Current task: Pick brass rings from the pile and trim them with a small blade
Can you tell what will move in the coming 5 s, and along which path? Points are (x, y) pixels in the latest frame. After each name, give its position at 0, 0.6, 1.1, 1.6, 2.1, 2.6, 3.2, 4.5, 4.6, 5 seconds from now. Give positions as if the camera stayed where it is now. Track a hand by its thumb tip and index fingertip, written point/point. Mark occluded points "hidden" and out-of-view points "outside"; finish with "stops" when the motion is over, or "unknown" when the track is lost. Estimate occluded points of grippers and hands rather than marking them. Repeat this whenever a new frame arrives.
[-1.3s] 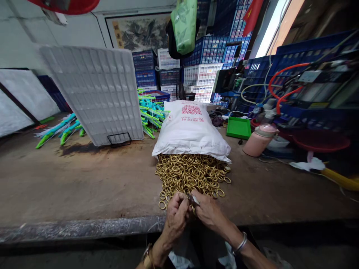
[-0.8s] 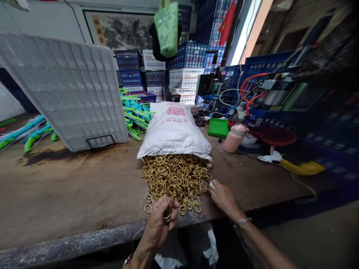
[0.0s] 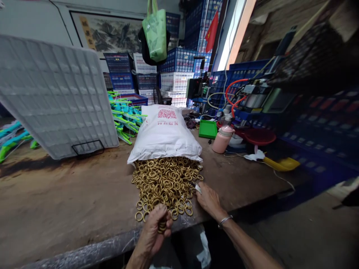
small blade with white-wrapped handle: (197, 188) (185, 197) (177, 206) (176, 205) (175, 204) (177, 205) (171, 208) (178, 186) (178, 188) (175, 195)
handful of brass rings: (163, 223) (169, 213) (167, 214) (166, 213) (166, 213) (167, 213) (164, 214) (158, 216) (159, 209) (167, 207)
left hand: (167, 207)/(164, 214) (170, 202)/(170, 203) (166, 203)/(167, 214) (166, 207)/(166, 215) (166, 207)/(167, 216) (163, 206)/(164, 215) (162, 207)/(163, 217) (158, 203)/(159, 207) (160, 201)/(161, 199) (165, 206)/(171, 203)
right hand: (199, 191)/(197, 190) (189, 201)/(184, 197) (172, 206)/(172, 208) (168, 203)/(171, 211) (167, 202)/(172, 211) (171, 204)/(172, 211) (179, 213)/(172, 209) (173, 188)/(176, 193) (172, 193)/(175, 197) (170, 207)/(172, 205)

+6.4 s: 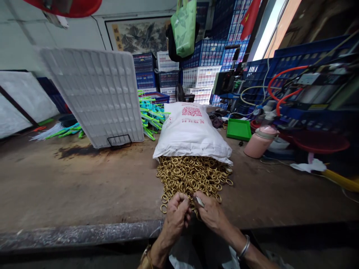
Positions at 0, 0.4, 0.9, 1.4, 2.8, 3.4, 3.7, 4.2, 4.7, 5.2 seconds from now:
small blade with white-wrapped handle: (199, 201) (196, 203) (199, 184) (195, 182) (196, 197) (196, 198) (196, 198) (195, 205) (198, 198) (196, 208)
handful of brass rings: (190, 205) (190, 208) (185, 219) (182, 216) (187, 206) (187, 206) (189, 208) (189, 209) (185, 216) (190, 216)
left hand: (189, 197)/(187, 203) (189, 199)/(187, 204) (187, 203)/(188, 210) (184, 200)/(188, 202) (189, 202)/(188, 211) (190, 202)/(189, 209) (189, 202)/(189, 209) (189, 202)/(188, 210) (192, 207)/(190, 215) (192, 207)/(189, 214)
right hand: (199, 203)/(197, 206) (203, 211)/(195, 207) (205, 188)/(199, 185) (199, 185)/(197, 184) (188, 195)/(193, 203) (186, 197)/(191, 204) (187, 196)/(193, 205) (198, 207)/(194, 209) (206, 205)/(199, 202) (203, 211)/(196, 208)

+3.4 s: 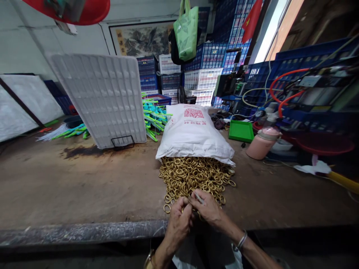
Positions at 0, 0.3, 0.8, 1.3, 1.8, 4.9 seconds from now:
small blade with white-wrapped handle: (199, 198) (199, 198) (198, 205) (201, 198) (199, 208) hidden
handful of brass rings: (191, 205) (192, 207) (192, 209) (189, 215) (193, 214) hidden
right hand: (189, 197)/(194, 204) (190, 196)/(196, 204) (201, 207)/(198, 209) (208, 205)/(202, 202) (206, 211)/(199, 208) unknown

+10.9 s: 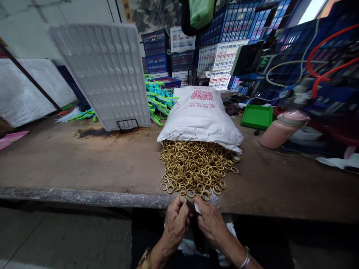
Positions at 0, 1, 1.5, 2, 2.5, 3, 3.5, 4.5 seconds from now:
small blade with white-wrapped handle: (196, 208) (205, 198) (211, 199) (202, 201) (203, 200) (196, 208) (212, 192) (214, 189)
handful of brass rings: (188, 206) (185, 221) (197, 203) (191, 204) (191, 207) (188, 210) (191, 211) (189, 200)
left hand: (188, 201)/(188, 209) (187, 204)/(190, 205) (194, 203)/(194, 202) (191, 206)/(193, 213) (190, 204)/(193, 212) (191, 203)/(189, 210) (190, 209)/(193, 218) (191, 195)/(191, 193)
right hand: (202, 215)/(192, 208) (210, 202)/(204, 188) (201, 195)/(202, 198) (193, 199)/(195, 204) (194, 198)/(194, 206) (202, 214)/(193, 208) (213, 195)/(208, 193) (202, 186)/(202, 193)

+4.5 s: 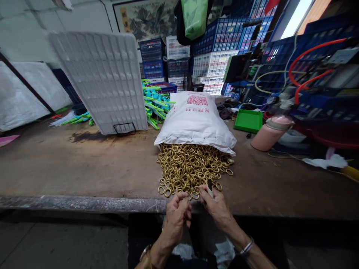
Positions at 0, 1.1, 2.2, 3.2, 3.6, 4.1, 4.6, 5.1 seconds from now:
small blade with white-wrapped handle: (210, 191) (197, 200) (194, 208) (198, 195) (206, 193) (203, 194) (203, 196) (202, 202)
handful of brass rings: (186, 203) (187, 204) (185, 209) (179, 225) (183, 207) (191, 204) stops
left hand: (188, 197)/(188, 196) (189, 203)/(189, 206) (187, 205)/(186, 213) (182, 205)/(185, 214) (186, 199)/(186, 201) (190, 199)/(187, 209) (188, 200)/(191, 201) (194, 203)/(192, 210)
right hand: (198, 188)/(199, 196) (188, 196)/(190, 205) (199, 216)/(190, 212) (203, 197)/(199, 194) (198, 192)/(201, 198) (193, 197)/(197, 203) (191, 198)/(192, 201) (192, 200)/(194, 205)

